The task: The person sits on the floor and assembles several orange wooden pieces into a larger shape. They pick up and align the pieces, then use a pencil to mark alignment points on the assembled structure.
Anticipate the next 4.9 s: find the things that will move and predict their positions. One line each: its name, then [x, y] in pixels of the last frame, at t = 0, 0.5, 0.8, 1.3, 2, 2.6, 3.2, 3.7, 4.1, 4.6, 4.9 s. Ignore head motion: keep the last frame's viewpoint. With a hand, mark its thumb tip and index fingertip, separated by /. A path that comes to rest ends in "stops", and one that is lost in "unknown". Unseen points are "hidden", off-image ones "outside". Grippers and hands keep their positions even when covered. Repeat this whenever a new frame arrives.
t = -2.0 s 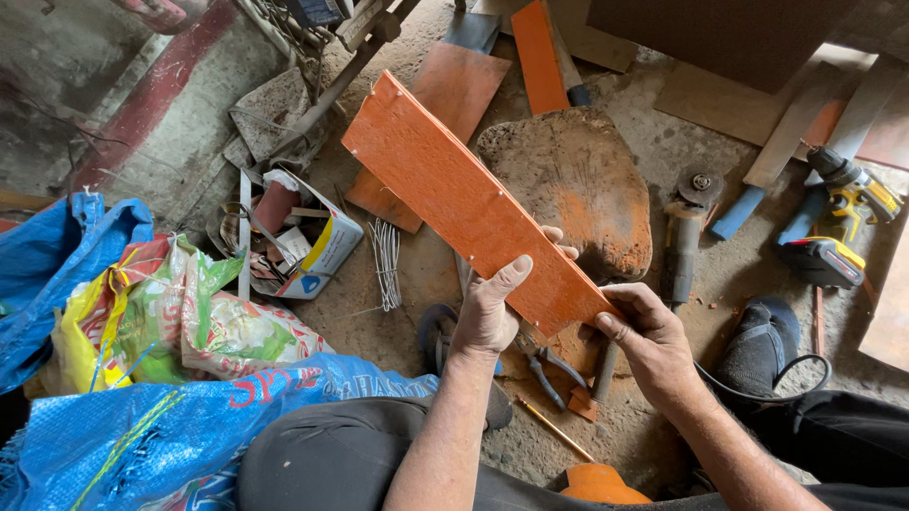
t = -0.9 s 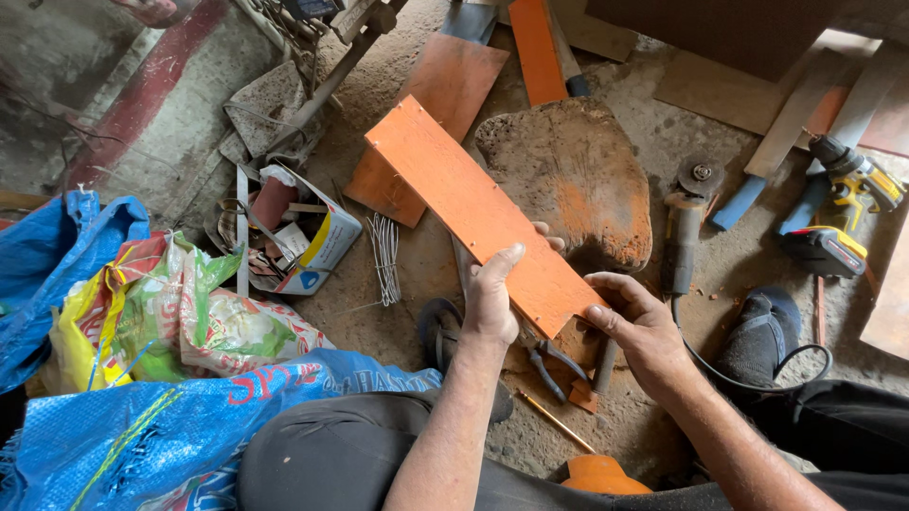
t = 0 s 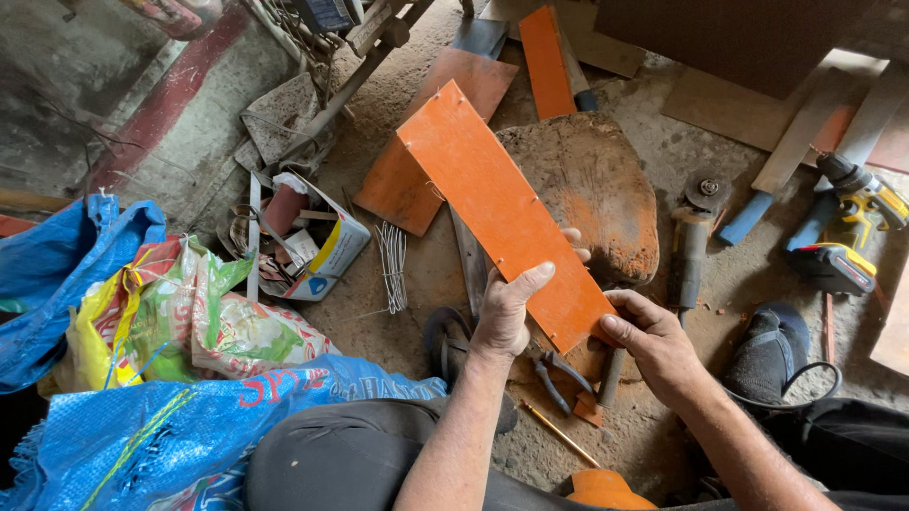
notched orange riveted sheath: [500, 216] [500, 238] [498, 244] [485, 267] [491, 290] [556, 287] [654, 271] [641, 277] [626, 266] stops
left hand: [545, 271]/[552, 235] [469, 231]/[463, 204] [472, 234]/[444, 209] [487, 251]/[461, 235] [452, 244]/[477, 232] [491, 258]/[536, 266] [656, 343]/[607, 246] [646, 342]/[600, 268] [642, 320]/[595, 266] [639, 318]/[592, 271] [638, 319]/[585, 266]
right hand: [607, 318]/[593, 302] [603, 324]/[600, 303] [595, 332]/[596, 310] [587, 368]/[584, 337] [582, 358]/[585, 311] [611, 322]/[613, 307] [724, 259]/[712, 253] [697, 259]/[680, 247] [626, 283]/[622, 261] [621, 288]/[613, 273] [622, 289]/[613, 275]

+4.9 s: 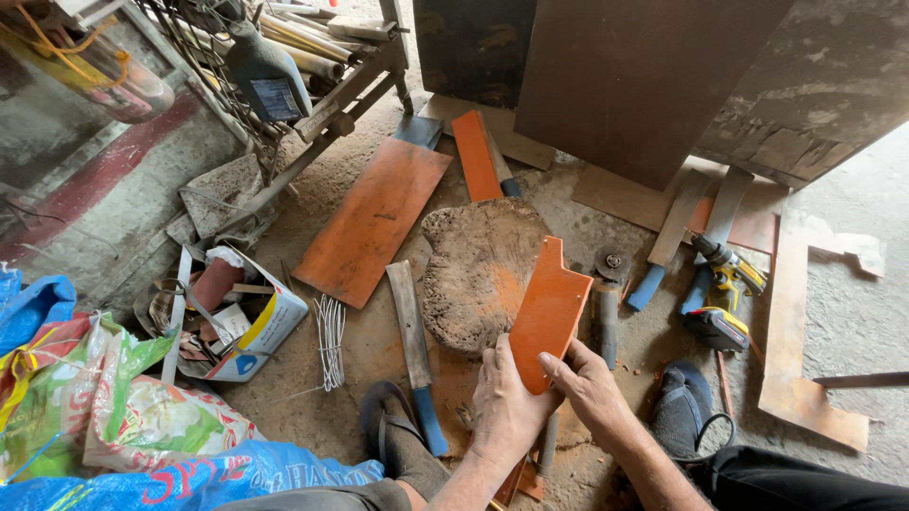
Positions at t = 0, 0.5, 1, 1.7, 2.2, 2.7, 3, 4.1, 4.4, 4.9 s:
notched orange riveted sheath: [541, 334] [544, 331] [547, 357] [540, 362] [533, 351] [520, 342] [479, 350] [476, 346] [467, 336] [474, 329]
left hand: [561, 384]/[510, 335] [559, 381]/[502, 325] [534, 364]/[521, 331] [547, 375]/[510, 323] [555, 393]/[504, 317] [548, 369]/[501, 313] [491, 337]/[468, 310] [480, 339]/[466, 310] [489, 335]/[448, 312] [468, 346]/[499, 320]
right hand: [544, 355]/[537, 342] [543, 359]/[533, 348] [570, 354]/[553, 340] [556, 357]/[544, 345] [539, 364]/[531, 345] [552, 344]/[537, 346] [526, 379]/[513, 388] [504, 417]/[493, 399] [503, 408]/[511, 398] [515, 414]/[497, 386]

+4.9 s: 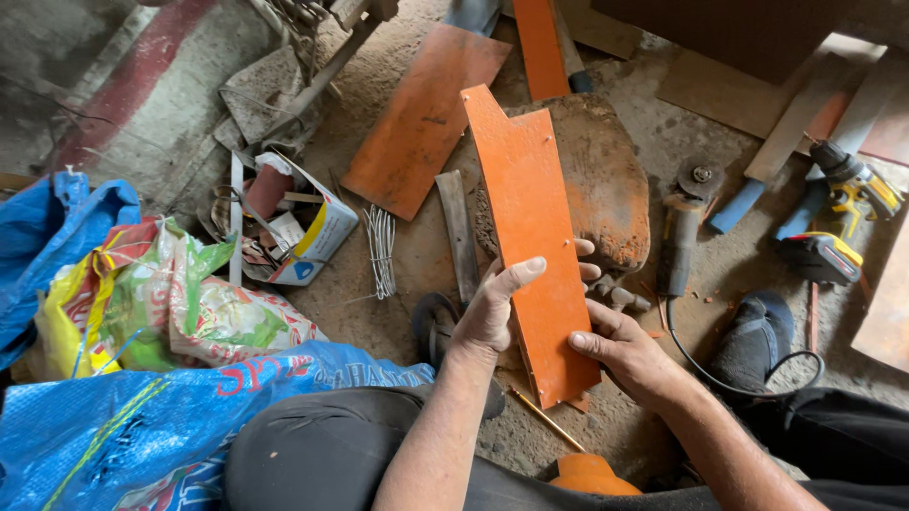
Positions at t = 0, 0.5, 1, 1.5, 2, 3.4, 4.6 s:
notched orange riveted sheath: [537, 244] [519, 251] [522, 254] [526, 254] stops
left hand: [534, 261]/[569, 235] [523, 260]/[550, 231] [529, 268]/[556, 237] [537, 272]/[561, 240] [538, 273]/[565, 240] [530, 265]/[554, 228] [542, 259]/[549, 245]
right hand: [575, 336]/[555, 306] [565, 346]/[549, 316] [564, 340]/[551, 310] [562, 337]/[556, 304] [558, 339]/[552, 311] [555, 344]/[545, 324] [553, 345]/[538, 318]

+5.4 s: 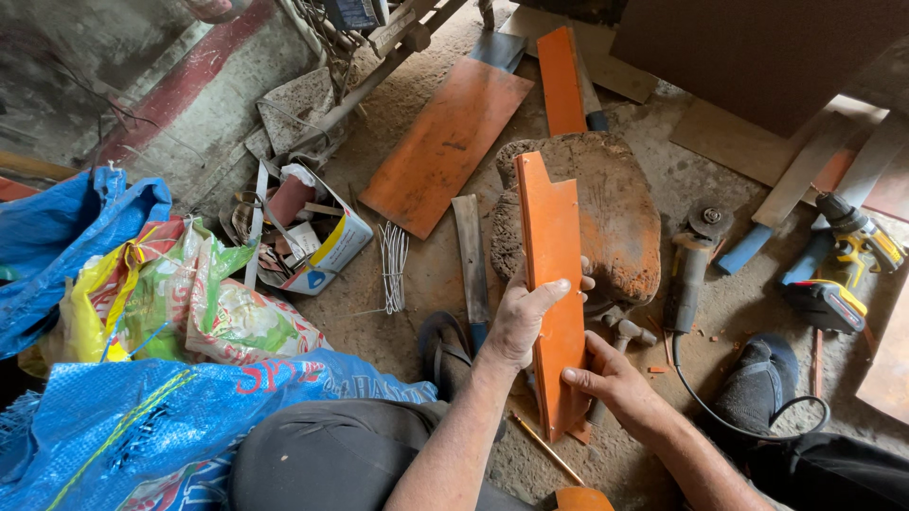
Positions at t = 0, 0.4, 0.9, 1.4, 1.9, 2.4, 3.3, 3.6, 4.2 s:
notched orange riveted sheath: [555, 284] [563, 292] [575, 298] [571, 288] [578, 247] [581, 226] [584, 227] [589, 228] [647, 268]
left hand: [562, 282]/[577, 256] [564, 279]/[576, 268] [596, 308]/[537, 265] [600, 307]/[544, 270] [589, 286]/[565, 224] [581, 262]/[586, 200] [583, 260]/[587, 204] [584, 265]/[591, 208] [629, 315]/[618, 251]
right hand: [563, 371]/[559, 340] [566, 374]/[561, 341] [572, 365]/[576, 337] [552, 367]/[562, 338] [590, 363]/[596, 372] [594, 366]/[603, 368] [599, 366]/[607, 363] [599, 366]/[612, 368] [667, 301]/[656, 291]

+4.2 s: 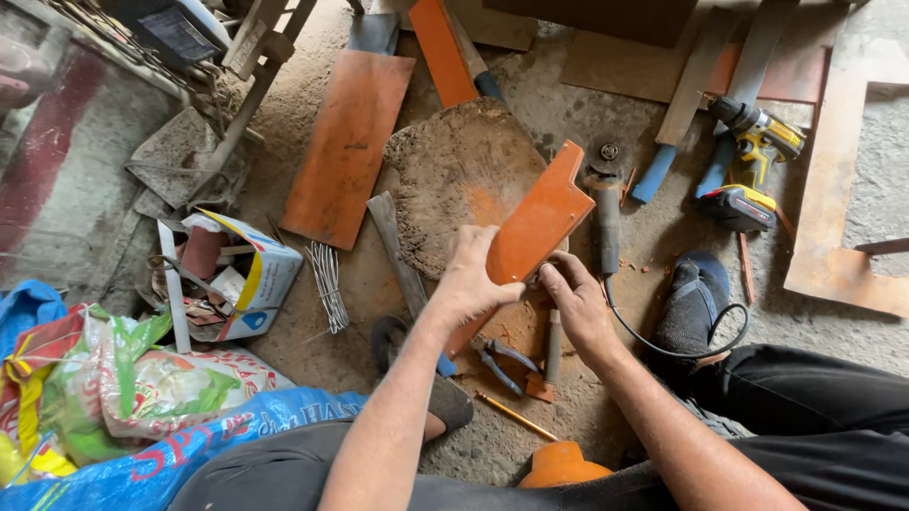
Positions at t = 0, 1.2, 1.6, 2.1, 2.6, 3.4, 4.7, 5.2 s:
notched orange riveted sheath: [523, 241] [479, 242] [480, 216] [477, 218] [452, 219] stops
large rectangular orange sheet: [348, 148] [348, 148] [348, 148] [348, 148] [348, 148] [340, 135] [243, 118] [231, 117]
blue plastic sheet: [374, 33] [374, 33] [374, 33] [374, 33] [374, 33] [374, 33] [374, 33] [382, 121]
left hand: [519, 291]/[497, 229] [496, 276]/[465, 222] [483, 246]/[479, 191] [494, 250]/[473, 178] [305, 214]/[306, 199] [343, 220]/[337, 197] [247, 177]/[239, 154] [349, 213]/[312, 194]
right hand: [546, 270]/[542, 259] [622, 251]/[607, 255] [571, 280]/[565, 286] [551, 301]/[552, 302] [440, 207]/[439, 187] [403, 167]/[398, 128] stops

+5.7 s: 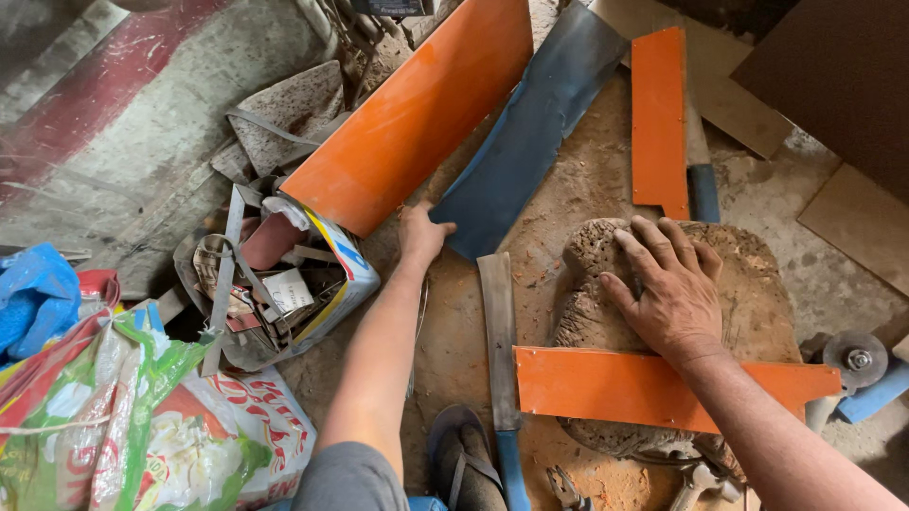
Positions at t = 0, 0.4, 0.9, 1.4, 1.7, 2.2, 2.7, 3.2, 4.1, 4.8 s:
blue plastic sheet: [528, 135] [533, 129] [525, 116] [519, 111] [491, 110] [466, 120] [493, 177] stops
left hand: [455, 227]/[434, 204] [451, 219]/[455, 218] [446, 201]/[440, 199] [434, 191]/[426, 187] [397, 189]/[392, 187] [376, 209]/[360, 186] [584, 306]/[603, 279] [784, 464]/[794, 430] outside outside
right hand: [605, 278]/[623, 231] [605, 276]/[622, 229] [606, 277]/[623, 231] [606, 277]/[622, 228] [608, 276]/[625, 229] [606, 285]/[625, 238] [654, 340]/[664, 294] outside outside outside

